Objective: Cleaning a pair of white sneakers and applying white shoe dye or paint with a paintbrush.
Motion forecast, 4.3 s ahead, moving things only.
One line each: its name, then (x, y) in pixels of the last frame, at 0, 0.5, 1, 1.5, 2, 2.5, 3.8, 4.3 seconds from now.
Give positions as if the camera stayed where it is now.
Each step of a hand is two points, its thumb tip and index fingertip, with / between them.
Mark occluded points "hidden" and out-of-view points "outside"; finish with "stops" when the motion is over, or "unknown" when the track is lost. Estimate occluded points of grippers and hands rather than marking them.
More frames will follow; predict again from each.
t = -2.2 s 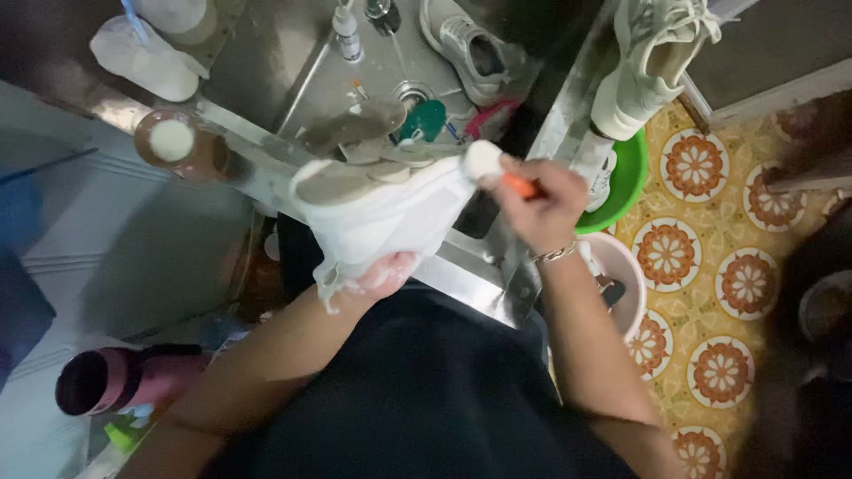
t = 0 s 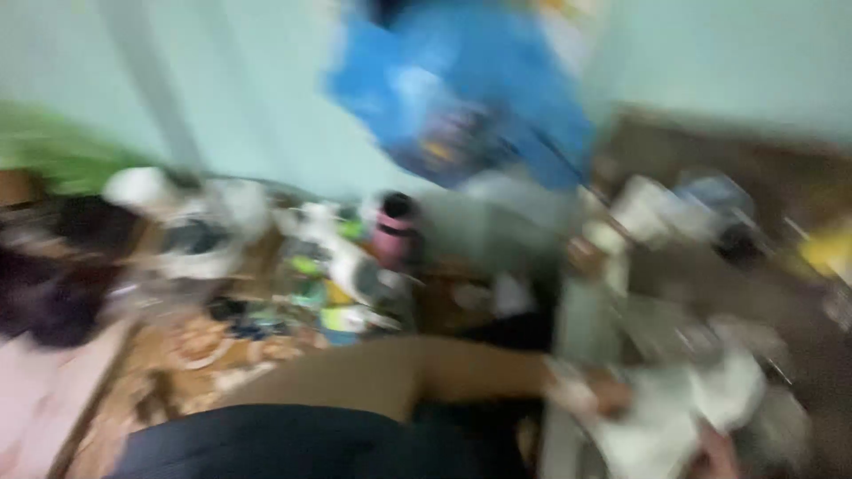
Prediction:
white mesh sneaker: (672, 412) (722, 438) (741, 433) (747, 439) (767, 448) (763, 451) (686, 410) (695, 409)
left hand: (595, 385)/(613, 380) (715, 293)/(750, 263) (789, 227)/(785, 246) (675, 339)/(665, 334) (695, 357)/(686, 360) (687, 314)/(683, 335) (809, 364)/(814, 386) (802, 363)/(800, 382)

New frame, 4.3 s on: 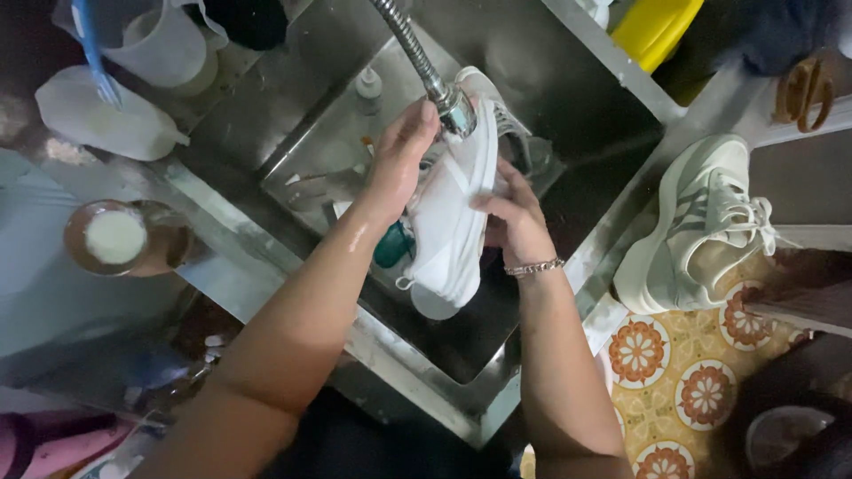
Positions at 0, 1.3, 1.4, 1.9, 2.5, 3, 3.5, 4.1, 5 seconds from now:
white mesh sneaker: (450, 213) (508, 153) (499, 164) (458, 202) (456, 226) (451, 214) (470, 178) (498, 138) (516, 149)
left hand: (429, 108)/(458, 102) (421, 108)/(458, 104) (418, 107)/(458, 100) (415, 113)/(450, 123) (423, 115)/(440, 97) (424, 114)/(447, 105) (424, 112)/(449, 112) (424, 111)/(441, 98) (467, 166)/(470, 150)
right hand: (477, 202)/(486, 155) (537, 155)/(537, 125) (530, 162)/(523, 132) (492, 156)/(460, 156) (493, 193)/(452, 190) (460, 202)/(442, 193) (479, 172)/(467, 165) (510, 134)/(510, 120) (533, 161)/(559, 121)

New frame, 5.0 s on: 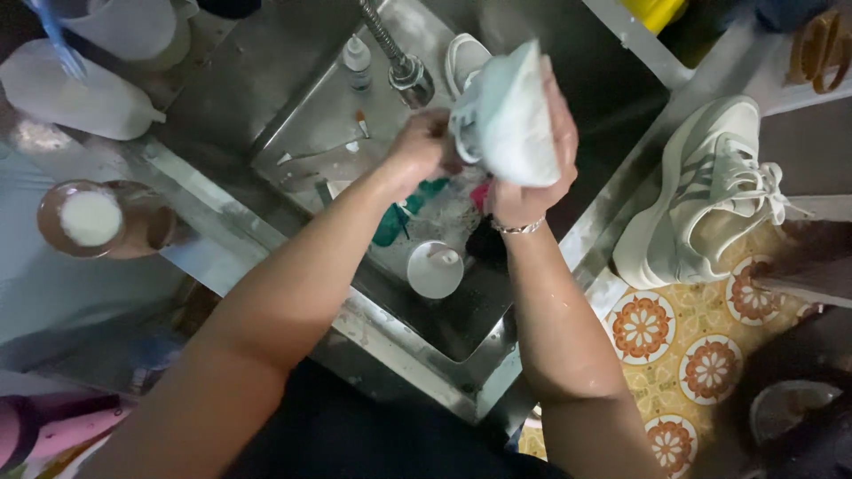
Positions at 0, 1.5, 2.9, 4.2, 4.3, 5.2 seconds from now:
white mesh sneaker: (513, 117) (537, 113) (433, 134) (433, 153) (423, 154) (423, 154)
grey insole with yellow edge: (326, 166) (371, 188) (352, 177) (371, 203) (369, 203) (413, 205)
left hand: (463, 140)/(466, 124) (386, 161)/(377, 143) (352, 140)/(358, 143) (389, 157)/(385, 159) (391, 162)/(389, 165) (422, 163)/(427, 158)
right hand: (530, 129)/(559, 84) (539, 107)/(588, 93) (443, 120)/(456, 117) (450, 133)/(444, 126) (440, 144)/(435, 145) (398, 219)/(423, 198)

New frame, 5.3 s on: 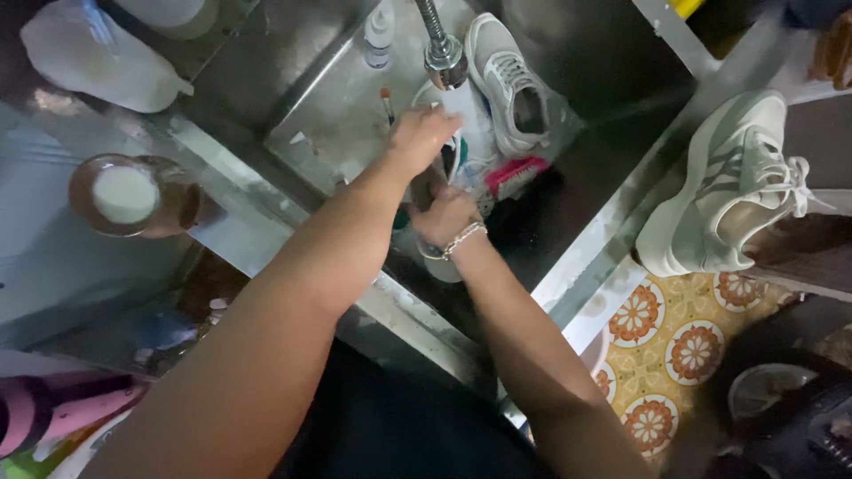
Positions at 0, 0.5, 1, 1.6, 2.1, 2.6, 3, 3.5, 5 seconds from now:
white mesh sneaker: (443, 133) (436, 143) (430, 140) (426, 141) (412, 134) (414, 135) (411, 141) stops
grey insole with yellow edge: (429, 186) (433, 168) (427, 166) (426, 162) (416, 167) (420, 161) (413, 167) (422, 153) (422, 153)
clear plastic measuring jug: (170, 13) (170, 13) (170, 13) (170, 13) (170, 13) (170, 13) (170, 13) (170, 13) outside
left hand: (440, 135)/(447, 130) (427, 129)/(429, 127) (420, 122)/(424, 119) (417, 121)/(420, 121) (422, 129)/(422, 124) (416, 119)/(418, 119) (416, 128)/(421, 114) outside (317, 231)/(295, 243)
right hand: (411, 207)/(434, 196) (417, 188)/(423, 196) (417, 194)/(423, 197) (415, 180)/(448, 172) (424, 149)/(424, 154) (419, 176)/(430, 160) (420, 154)/(419, 153) (434, 76)/(435, 57) (191, 17)/outside

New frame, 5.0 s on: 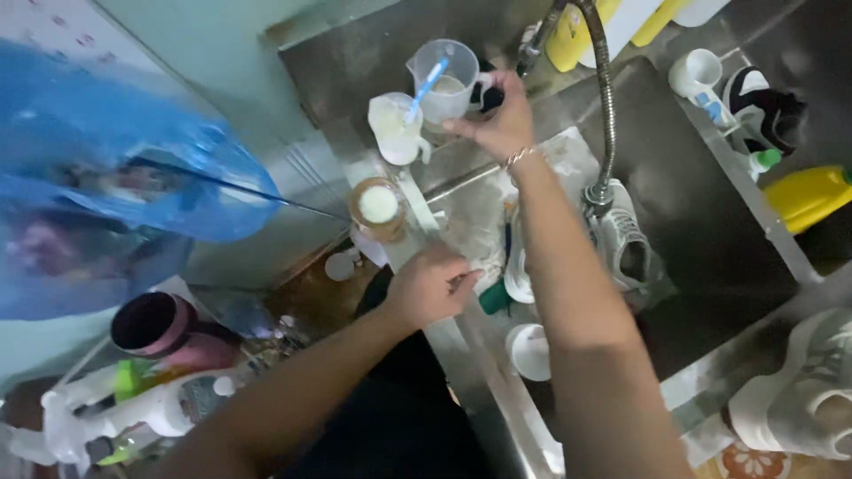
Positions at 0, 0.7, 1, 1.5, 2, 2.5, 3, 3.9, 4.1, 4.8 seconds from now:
clear plastic measuring jug: (446, 82) (583, 235) (606, 285) (590, 284) (587, 274) (584, 273) (587, 269) (482, 118) (468, 101) (460, 95)
right hand: (450, 124)/(490, 81) (584, 266)/(605, 260) (600, 306)/(619, 293) (586, 309)/(618, 295) (586, 298)/(612, 281) (582, 299)/(611, 282) (584, 293)/(610, 277) (476, 143)/(500, 129) (465, 130)/(495, 107) (656, 249)/(667, 245)

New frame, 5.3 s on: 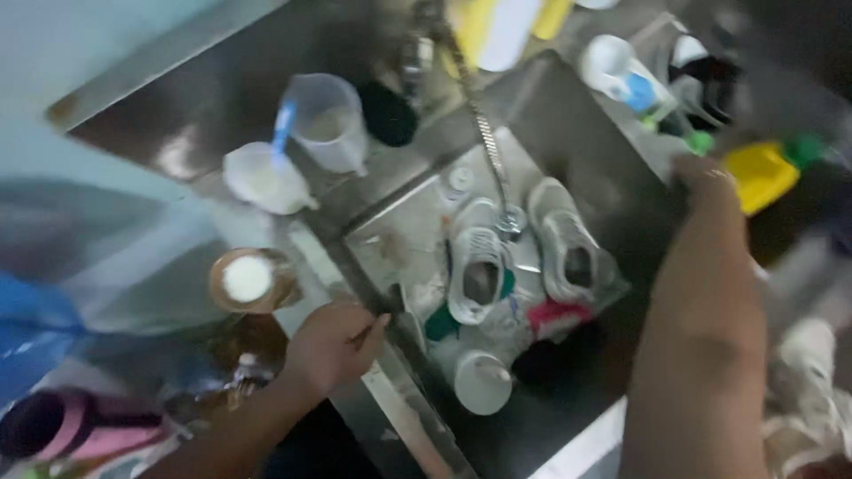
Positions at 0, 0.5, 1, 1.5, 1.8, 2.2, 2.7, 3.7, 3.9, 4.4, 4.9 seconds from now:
large translucent white bottle: (676, 150) (727, 135) outside outside outside outside outside (381, 194) (386, 188) (380, 183) (379, 176)
green bottle cap: (700, 141) (785, 99) outside outside outside outside outside (93, 376) (98, 368) (107, 361) (132, 349)
left hand: (384, 321)/(361, 341) (382, 333)/(359, 349) (380, 339)/(361, 343) (408, 399)/(406, 385) outside outside outside (80, 392)/(98, 364) (82, 387)/(104, 353) (94, 388)/(97, 330) (120, 378)/(129, 333)
right hand: (684, 145)/(699, 152) (755, 126)/(772, 123) outside outside outside outside outside (357, 269)/(382, 154) (367, 260)/(382, 142) (372, 250)/(364, 127) (372, 234)/(356, 117)

